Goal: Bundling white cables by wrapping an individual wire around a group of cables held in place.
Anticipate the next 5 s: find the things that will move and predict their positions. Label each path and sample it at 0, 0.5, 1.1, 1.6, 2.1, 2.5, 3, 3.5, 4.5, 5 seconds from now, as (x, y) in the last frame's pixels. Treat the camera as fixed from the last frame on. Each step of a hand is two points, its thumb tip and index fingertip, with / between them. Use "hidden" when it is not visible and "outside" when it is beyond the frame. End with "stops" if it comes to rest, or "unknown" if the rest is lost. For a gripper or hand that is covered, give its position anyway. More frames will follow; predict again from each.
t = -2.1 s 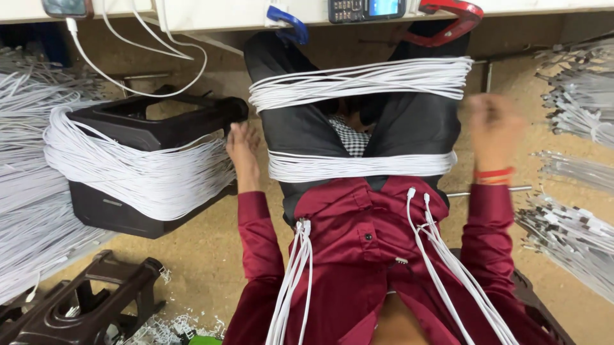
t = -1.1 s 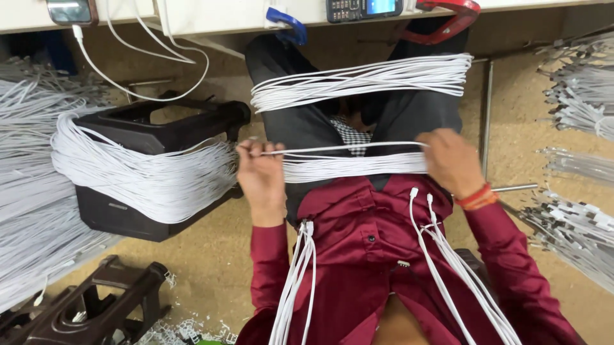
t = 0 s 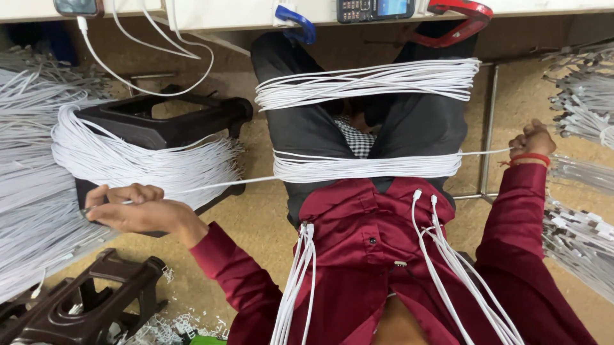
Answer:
white USB cable: (331, 169) (363, 125) (347, 151) (344, 151) (344, 153) stops
left hand: (92, 220)/(112, 190) (270, 66)/(287, 65) (288, 36)/(300, 27) (285, 29)/(298, 25) (282, 19)/(300, 27) stops
right hand: (538, 124)/(534, 118) (559, 75)/(541, 73) (382, 108)/(378, 106) (378, 108)/(374, 107) (383, 90)/(377, 91) (391, 66)/(384, 64) (402, 24)/(393, 27) (406, 19)/(398, 21) (418, 20)/(395, 24) (419, 19)/(394, 27)

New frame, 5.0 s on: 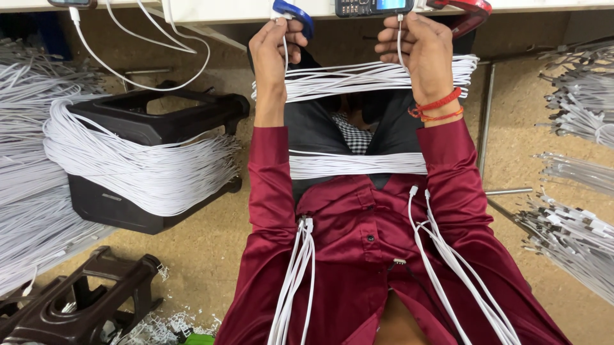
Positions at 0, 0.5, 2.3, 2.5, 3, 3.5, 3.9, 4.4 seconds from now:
white USB cable: (343, 154) (343, 154) (370, 47) (373, 50) (366, 54) stops
white USB cable: hidden hidden hidden hidden hidden (348, 142) (343, 145) (374, 137)
left hand: (279, 19)/(298, 27) (280, 19)/(300, 28) (101, 140)/(129, 127) (171, 154)/(198, 135) (255, 97)/(249, 91) (310, 137)/(316, 135) (255, 146)/(265, 143) (227, 143)/(236, 138)
right hand: (415, 16)/(391, 24) (407, 15)/(389, 24) outside/(613, 106) (576, 109)/(554, 111) (385, 142)/(387, 136) (361, 145)/(364, 142) (387, 148)/(393, 142) (500, 133)/(501, 128)

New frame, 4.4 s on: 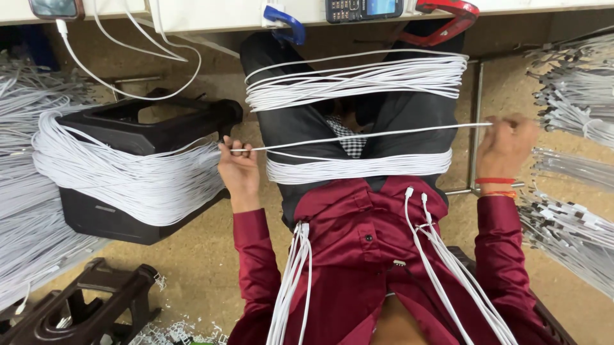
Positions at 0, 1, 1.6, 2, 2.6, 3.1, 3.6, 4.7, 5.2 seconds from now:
white USB cable: (365, 135) (372, 113) (353, 107) (347, 113) (342, 113) (342, 114) (341, 113) (347, 116) (340, 107)
left hand: (219, 145)/(227, 141) (212, 124)/(218, 116) (266, 59)/(281, 66) (272, 37)/(289, 47) (269, 33)/(287, 42) (271, 31)/(288, 40) (265, 31)/(283, 41) (269, 26)/(286, 35) (270, 26)/(288, 41)
right hand: (488, 128)/(489, 123) (545, 123)/(538, 121) (467, 82)/(457, 73) (398, 99)/(387, 92) (387, 102)/(377, 97) (385, 104)/(374, 100) (381, 108)/(370, 103) (392, 62)/(373, 53) (390, 33)/(362, 52)

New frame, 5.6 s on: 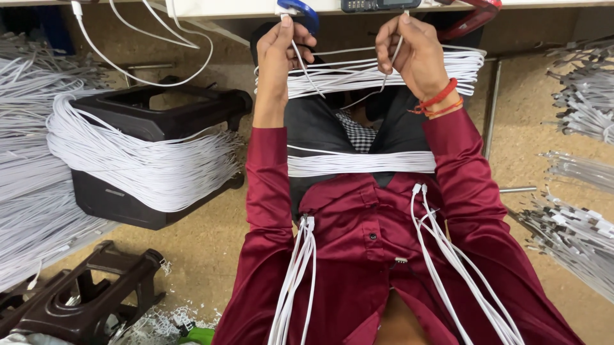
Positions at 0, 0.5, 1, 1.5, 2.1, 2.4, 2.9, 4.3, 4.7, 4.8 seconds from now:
white USB cable: (351, 104) (349, 105) (350, 105) (350, 105) (351, 105) (351, 104) (351, 105) (362, 98) (363, 96) (360, 93)
left hand: (285, 19)/(303, 34) (285, 21)/(305, 35) (285, 21)/(303, 36) (284, 20)/(303, 35) (284, 19)/(297, 29) (284, 17)/(297, 29) (284, 18)/(297, 29) (50, 92)/(65, 68) (160, 141)/(165, 128) (206, 138)/(219, 133)
right hand: (408, 13)/(384, 39) (410, 12)/(384, 36) (409, 11)/(383, 34) (395, 31)/(377, 35) (417, 18)/(392, 23) (416, 18)/(396, 24) (420, 15)/(402, 24) unknown

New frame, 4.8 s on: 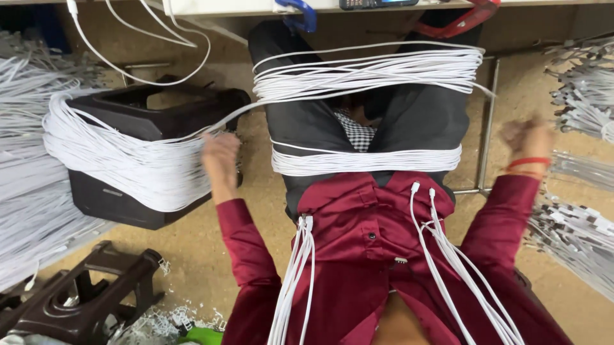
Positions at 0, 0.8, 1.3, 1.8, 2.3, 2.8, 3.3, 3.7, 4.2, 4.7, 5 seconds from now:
white USB cable: hidden hidden (337, 152) (327, 153) (342, 146) (368, 134) (348, 156) (354, 152) (361, 133) (343, 154) (341, 154)
left hand: (202, 136)/(215, 131) (278, 123)/(277, 111) (308, 129)/(311, 122) (313, 154)/(322, 158) (257, 142)/(271, 139) (226, 136)/(238, 132) (141, 168)/(158, 152) (153, 147)/(160, 134) (280, 55)/(279, 42) (283, 35)/(294, 27) (278, 30)/(296, 31)
right hand: (539, 113)/(531, 117) (364, 161)/(366, 155) (349, 164)/(352, 159) (334, 165)/(337, 158) (391, 153)/(391, 149) (514, 130)/(508, 127) (559, 141)/(551, 141) (546, 129)/(538, 123) (526, 91)/(521, 82) (402, 85)/(398, 81) (391, 89)/(387, 86)

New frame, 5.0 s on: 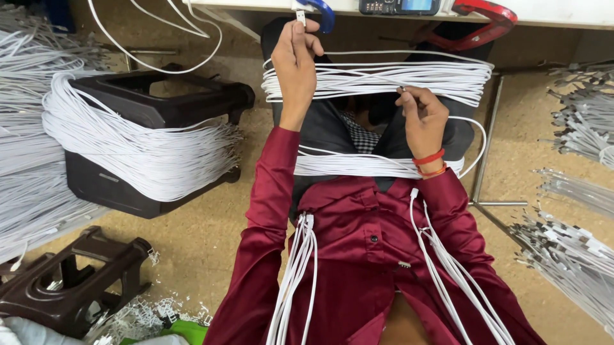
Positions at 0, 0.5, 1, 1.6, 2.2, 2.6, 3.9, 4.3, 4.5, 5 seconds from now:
left hand: (299, 25)/(316, 28) (299, 21)/(318, 26) (299, 13)/(318, 21) stops
right hand: (404, 95)/(400, 92) (404, 94)/(400, 91) (415, 70)/(405, 71) (430, 31)/(416, 37) (426, 29)/(423, 33) (421, 31)/(426, 39) (425, 26)/(420, 34) (436, 25)/(409, 31) (438, 24)/(411, 31) (423, 21)/(407, 34)

